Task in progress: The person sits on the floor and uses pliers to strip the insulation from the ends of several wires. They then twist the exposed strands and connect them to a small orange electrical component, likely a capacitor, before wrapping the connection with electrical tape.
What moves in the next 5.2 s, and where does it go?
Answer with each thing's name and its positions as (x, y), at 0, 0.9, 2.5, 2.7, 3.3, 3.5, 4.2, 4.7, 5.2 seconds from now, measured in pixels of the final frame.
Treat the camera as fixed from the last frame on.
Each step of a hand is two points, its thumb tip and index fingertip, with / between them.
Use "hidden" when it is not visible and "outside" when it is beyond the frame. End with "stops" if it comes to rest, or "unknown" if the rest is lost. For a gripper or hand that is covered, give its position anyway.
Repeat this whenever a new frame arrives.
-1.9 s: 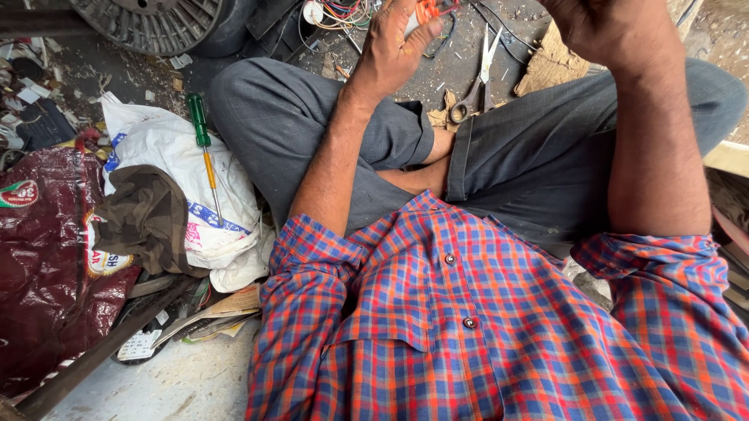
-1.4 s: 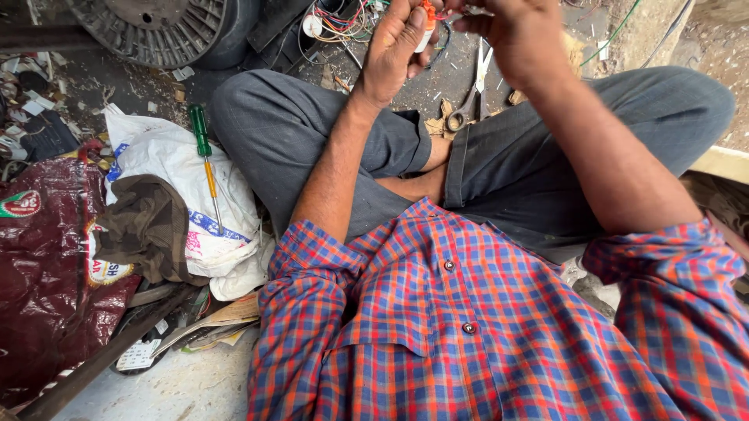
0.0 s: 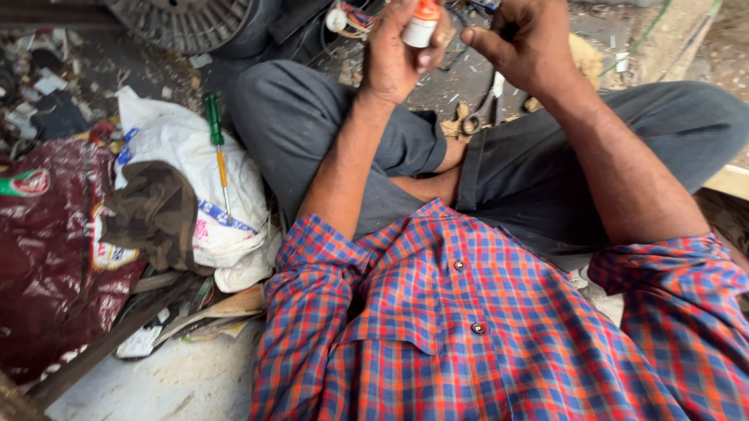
small orange and white component: (423, 23) (427, 29) hidden (424, 15) (458, 26) (466, 33) (463, 26) (442, 15) (445, 19)
blue-handled screwdriver: hidden hidden hidden hidden outside outside outside (526, 8) (518, 18)
left hand: outside/(436, 11) (449, 32)/(452, 21) (444, 14)/(445, 8) (442, 14)/outside (443, 5)/(465, 12) (450, 10)/(475, 16) (458, 33)/(467, 2) (449, 30)/(446, 13) (453, 26)/(447, 26)
right hand: (469, 29)/(502, 44) outside unknown

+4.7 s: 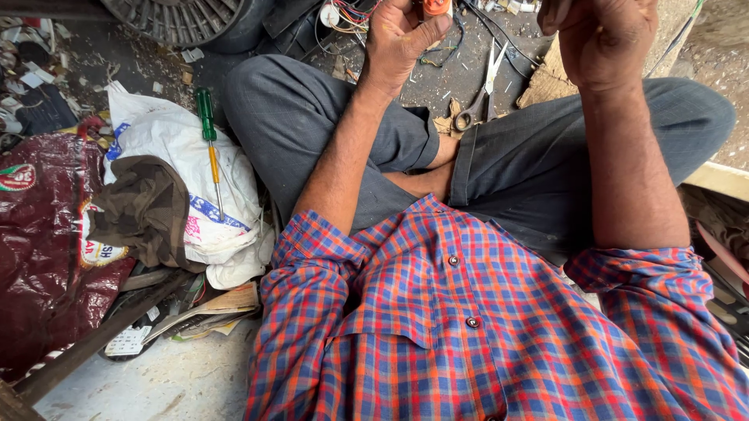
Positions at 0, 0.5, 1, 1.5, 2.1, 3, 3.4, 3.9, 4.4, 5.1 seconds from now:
small orange and white component: (437, 8) (439, 12) (441, 12) (447, 9) (436, 11) outside outside outside outside outside
blue-handled screwdriver: (520, 2) (512, 13) (504, 23) (510, 27) (498, 20) (505, 5) outside (495, 4) (486, 12) (484, 13)
left hand: (443, 23)/(441, 6) (448, 20)/(441, 20) (450, 26)/(445, 6) (451, 28)/(455, 2) (441, 19)/(443, 9) outside outside (447, 7)/outside (445, 11)/outside outside
right hand: outside/(572, 11) outside/(550, 6) (512, 29)/(518, 38) (518, 22)/(513, 52) (505, 23)/(505, 41) (512, 7)/(503, 29) (503, 6)/(512, 17) (501, 11)/(506, 28) (493, 14)/(498, 28) (481, 22)/(493, 14)

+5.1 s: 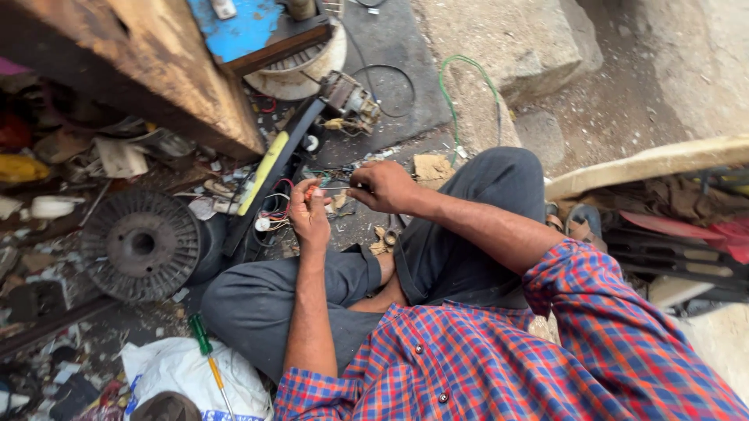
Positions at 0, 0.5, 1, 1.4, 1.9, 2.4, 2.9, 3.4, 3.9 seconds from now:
blue-handled screwdriver: (349, 188) (363, 177) (357, 186) (361, 173) (352, 184) (356, 192) (360, 193) (357, 200) (345, 189)
left hand: (318, 189)/(315, 179) (334, 193)/(320, 171) (333, 194)/(315, 182) (299, 197)/(308, 180) (301, 199)/(312, 182) (318, 201)/(316, 186) (333, 198)/(321, 186) (338, 201)/(325, 188) (332, 194)/(318, 183)
right hand: (349, 194)/(355, 186) (368, 181)/(365, 175) (361, 187)/(362, 182) (364, 177)/(364, 178) (354, 188)/(350, 191) (356, 197)/(356, 197) (360, 197)/(361, 195) (360, 207)/(349, 197) (356, 199)/(347, 189)

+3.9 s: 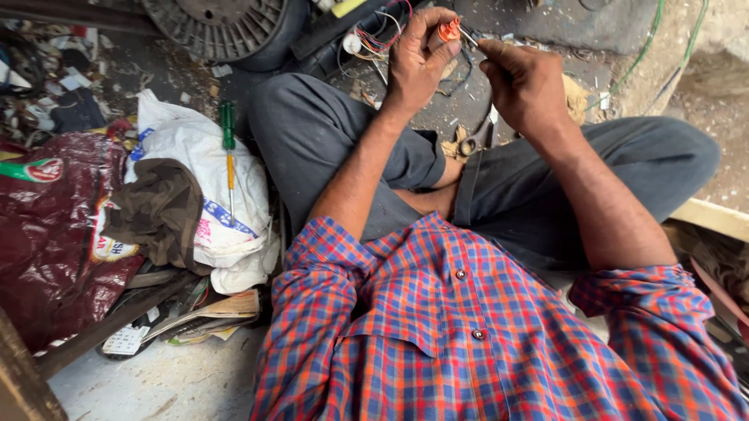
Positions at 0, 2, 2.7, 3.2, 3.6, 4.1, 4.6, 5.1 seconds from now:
small orange and white component: (446, 33) (421, 41) hidden hidden hidden hidden hidden hidden
blue-handled screwdriver: (480, 47) (481, 48) hidden hidden hidden hidden (513, 20) hidden
left hand: (458, 45)/(452, 19) (420, 36)/(418, 17) (453, 62)/(451, 52) (436, 79)/(438, 76) (438, 87)/(439, 85) (452, 84)/(455, 76) (61, 145)/outside (403, 94)/(409, 74)

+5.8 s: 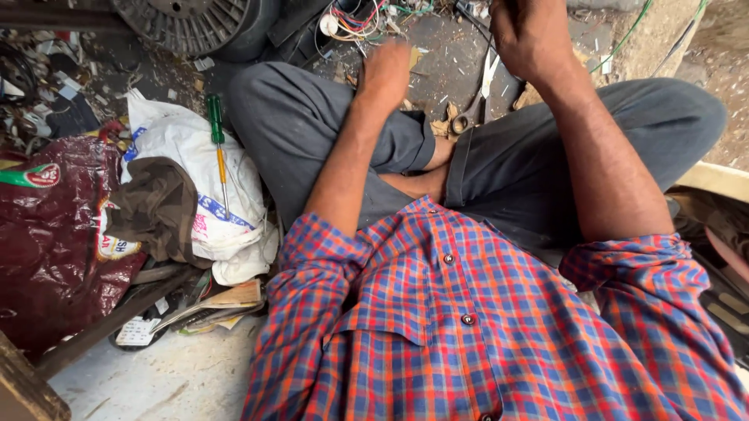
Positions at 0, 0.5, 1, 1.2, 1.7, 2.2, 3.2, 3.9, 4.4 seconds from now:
blue-handled screwdriver: hidden (480, 18) (509, 12) (523, 1) (520, 17) (523, 10) hidden (531, 12) (510, 19)
metal scissors: (483, 91) (483, 91) (483, 91) (483, 91) (483, 91) (483, 91) (485, 63) (420, 53) (427, 31)
small yellowish sheet piece: (413, 56) (437, 37) (468, 13) outside (474, 4) (472, 5) hidden (483, 16) (466, 17)
left hand: (403, 61)/(409, 52) (414, 42)/(416, 37) (463, 9)/outside (473, 23)/outside (470, 19)/outside (471, 22)/(466, 2) (491, 103)/(486, 76) (451, 43)/(446, 34) (457, 20)/(451, 23)
right hand: (502, 4)/(503, 11) (497, 19)/(492, 8) (479, 9)/(477, 15) outside/(491, 6) (476, 20)/(485, 12) (481, 14)/(490, 16) outside (490, 8)/outside (473, 15)/(469, 8)

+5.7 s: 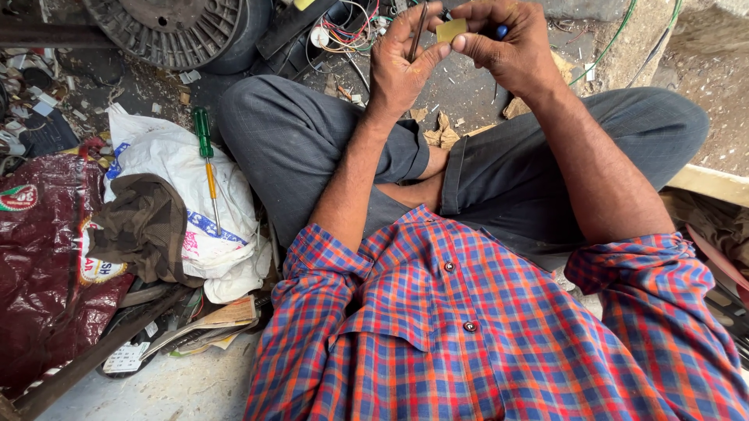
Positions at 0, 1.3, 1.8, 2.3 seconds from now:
metal scissors: (412, 54) (437, 50) (433, 58) (423, 47)
small yellowish sheet piece: (451, 30) (467, 30) (460, 41) (460, 31)
left hand: (448, 45)/(440, 23) (463, 34)/(460, 23) (463, 41)/(463, 29) (450, 32)/(451, 29)
right hand: (456, 41)/(457, 17) (474, 29)/(475, 27) (469, 48)/(473, 34) (468, 31)/(469, 27)

